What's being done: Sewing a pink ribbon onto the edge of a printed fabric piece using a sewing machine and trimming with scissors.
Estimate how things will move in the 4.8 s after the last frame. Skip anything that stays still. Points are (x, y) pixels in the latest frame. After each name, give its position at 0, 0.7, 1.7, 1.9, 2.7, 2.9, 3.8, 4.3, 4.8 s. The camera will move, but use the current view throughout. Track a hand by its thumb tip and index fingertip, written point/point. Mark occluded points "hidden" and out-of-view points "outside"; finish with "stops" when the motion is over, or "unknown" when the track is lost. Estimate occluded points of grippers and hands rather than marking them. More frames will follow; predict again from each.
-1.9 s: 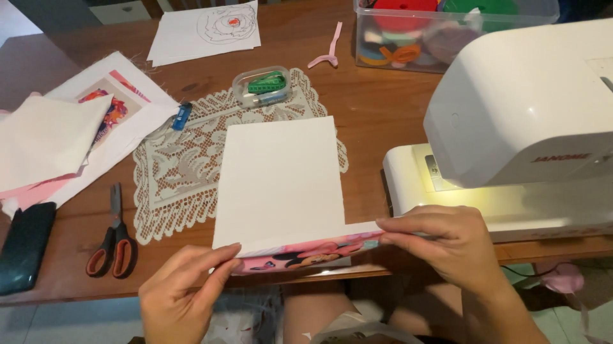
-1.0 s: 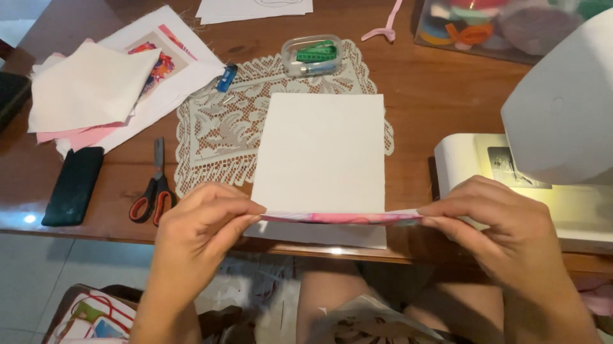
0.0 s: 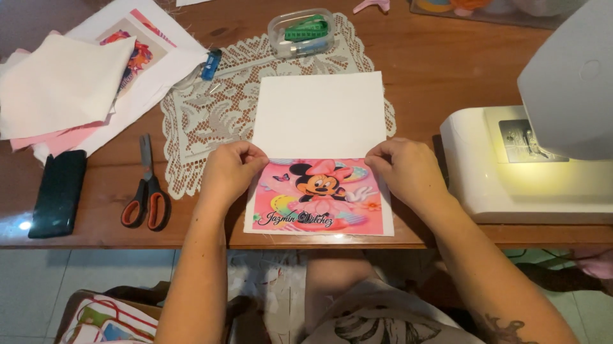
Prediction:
left hand: (264, 162)/(265, 159) (263, 163)/(263, 160) (260, 164)/(262, 164) (261, 163)/(266, 162) (325, 202)/(292, 165) (326, 203)/(292, 165) (314, 198)/(288, 164) (316, 194)/(289, 159) (316, 196)/(290, 158)
right hand: (372, 158)/(371, 158) (372, 159)/(372, 159) (376, 161)/(376, 161) (375, 161)/(376, 162) (369, 163)/(374, 162) (349, 150)/(350, 132) (219, 79)/(225, 88) (215, 76)/(207, 72) (233, 70)/(224, 67)

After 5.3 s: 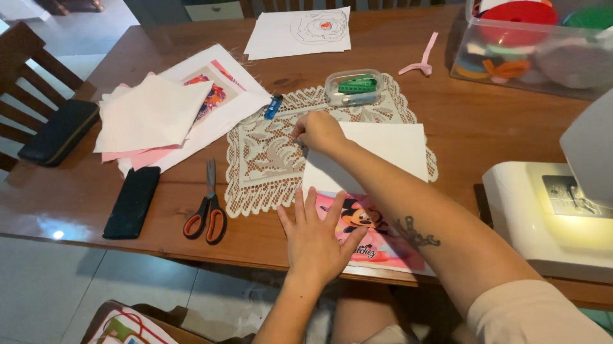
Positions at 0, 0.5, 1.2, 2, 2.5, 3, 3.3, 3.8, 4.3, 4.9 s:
small metal sewing pin: (293, 140) (322, 182) (337, 191) (336, 194) (339, 196) hidden hidden hidden hidden (328, 194)
left hand: (366, 228)/(341, 196) (364, 231)/(341, 203) (360, 224)/(326, 189) (356, 227)/(327, 189) (354, 230)/(327, 191) (352, 232)/(327, 191) (352, 234)/(327, 192) (350, 237)/(326, 192) (350, 234)/(322, 192) (351, 227)/(325, 195)
right hand: (299, 138)/(293, 136) (326, 181)/(324, 180) (343, 190)/(344, 198) (344, 199)/(346, 204) (350, 197)/(350, 197) (349, 204)/(347, 202) (345, 210)/(345, 205) (344, 209)/(346, 209) (339, 194)/(341, 196) (338, 194)/(337, 196)

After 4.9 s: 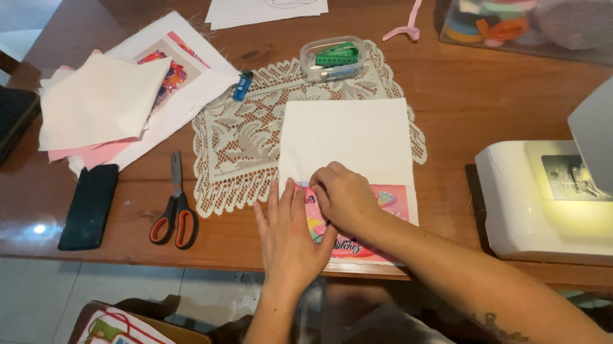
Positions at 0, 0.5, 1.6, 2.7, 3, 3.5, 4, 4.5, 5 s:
small metal sewing pin: hidden hidden hidden hidden hidden (394, 170) (387, 187) stops
left hand: (331, 223)/(301, 189) (335, 222)/(303, 191) (335, 221)/(307, 182) (390, 236)/(390, 196) (396, 236)/(385, 201) (406, 230)/(386, 186) (403, 232)/(384, 186) stops
right hand: (317, 185)/(316, 186) (313, 186)/(312, 190) (399, 183)/(397, 188) (266, 126)/(265, 125) (260, 118)/(264, 119) (400, 171)/(400, 171) (395, 187)/(394, 190) (398, 189)/(396, 193) (398, 193)/(395, 198)

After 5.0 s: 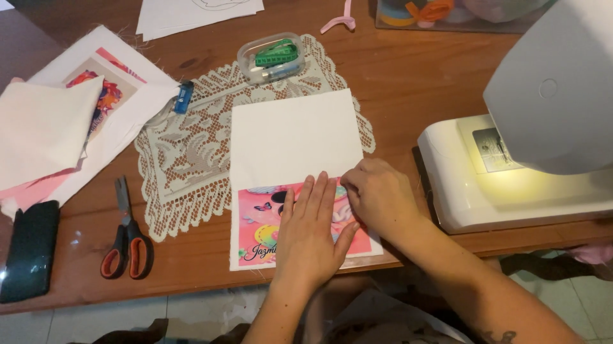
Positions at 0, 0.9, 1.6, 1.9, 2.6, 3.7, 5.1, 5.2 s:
small metal sewing pin: hidden hidden hidden hidden hidden hidden (199, 146) (202, 164)
left hand: (356, 222)/(333, 180) (354, 224)/(335, 187) (356, 223)/(334, 190) (358, 223)/(334, 189) (356, 225)/(336, 181) (341, 235)/(334, 196) (323, 241)/(304, 208) (302, 248)/(279, 223)
right hand: (353, 184)/(351, 188) (344, 181)/(344, 181) (342, 182)/(343, 175) (358, 181)/(358, 176) (362, 170)/(375, 173) (209, 113)/(189, 120) (202, 146)/(188, 149) (211, 163)/(202, 163)

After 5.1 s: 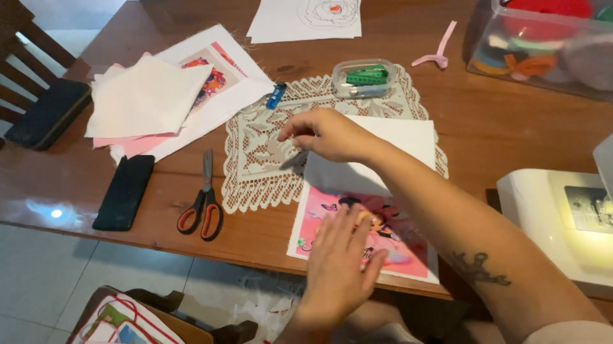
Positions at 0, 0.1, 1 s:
small metal sewing pin: (290, 141) (290, 156) (322, 224)
left hand: (383, 252)/(370, 218) (360, 253)/(343, 225) (342, 267)/(335, 249)
right hand: (293, 142)/(281, 141) (298, 157)/(290, 156) (324, 221)/(327, 224)

